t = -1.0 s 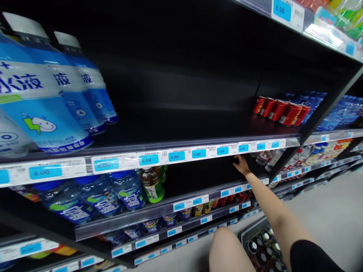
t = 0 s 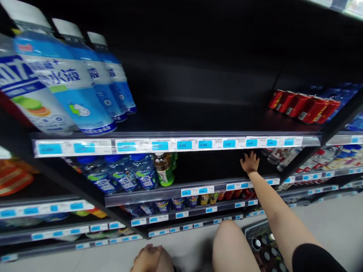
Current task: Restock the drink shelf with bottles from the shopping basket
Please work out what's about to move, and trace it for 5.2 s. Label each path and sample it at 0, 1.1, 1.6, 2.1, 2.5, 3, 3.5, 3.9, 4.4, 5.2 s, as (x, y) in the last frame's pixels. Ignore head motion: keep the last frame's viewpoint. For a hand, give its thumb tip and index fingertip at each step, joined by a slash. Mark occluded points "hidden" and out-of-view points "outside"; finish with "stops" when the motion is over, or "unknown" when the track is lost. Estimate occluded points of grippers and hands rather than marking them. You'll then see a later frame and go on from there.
left hand: (158, 246)/(154, 245) (176, 249)/(168, 238) (166, 253)/(158, 243) unknown

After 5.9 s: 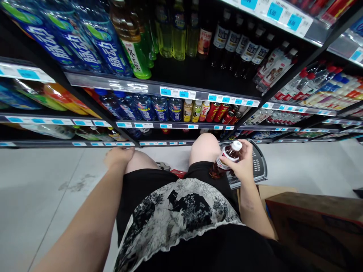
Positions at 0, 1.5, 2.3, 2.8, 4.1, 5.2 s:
left hand: (135, 148)/(127, 148) (131, 154)/(122, 157) stops
right hand: (221, 157)/(238, 141) (228, 152)/(240, 141) (228, 151)/(240, 141) (230, 151)/(240, 141) (240, 154)/(238, 141) (236, 151)/(238, 140)

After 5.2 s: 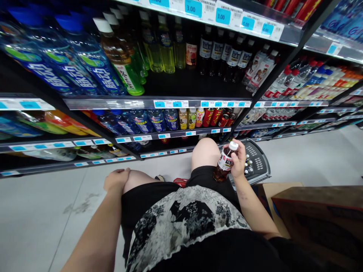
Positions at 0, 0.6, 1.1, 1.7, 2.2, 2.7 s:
dark tea bottle with white cap and white-red label: (226, 161) (230, 170) (235, 160) (230, 67) (221, 63) (219, 62)
left hand: (130, 168)/(124, 170) (124, 166)/(120, 168) (119, 167)/(114, 169) (118, 166)/(114, 168) (117, 165)/(114, 169) (121, 162)/(119, 165)
right hand: (232, 153)/(233, 141) (229, 162)/(236, 153) (231, 154)/(242, 146) (224, 69)/(243, 61) (216, 67)/(232, 60) (205, 89)/(212, 81)

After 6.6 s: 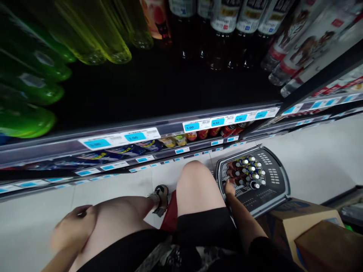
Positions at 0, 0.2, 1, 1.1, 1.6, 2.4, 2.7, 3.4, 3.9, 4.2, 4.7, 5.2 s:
dark tea bottle with white cap and white-blue label: (228, 184) (230, 187) outside outside outside outside outside outside (227, 247) (228, 247) (225, 240) (224, 242)
right hand: (224, 185)/(226, 183) (229, 187)/(231, 186) outside outside outside outside/(228, 264) outside/(231, 257) outside/(240, 253) (216, 233)/(238, 222) (218, 232)/(240, 222) (216, 228)/(238, 215) (215, 230)/(236, 217)

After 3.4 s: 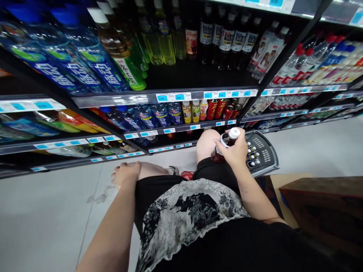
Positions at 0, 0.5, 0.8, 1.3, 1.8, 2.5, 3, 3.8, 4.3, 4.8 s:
right hand: (217, 139)/(230, 131) (219, 133)/(230, 126) stops

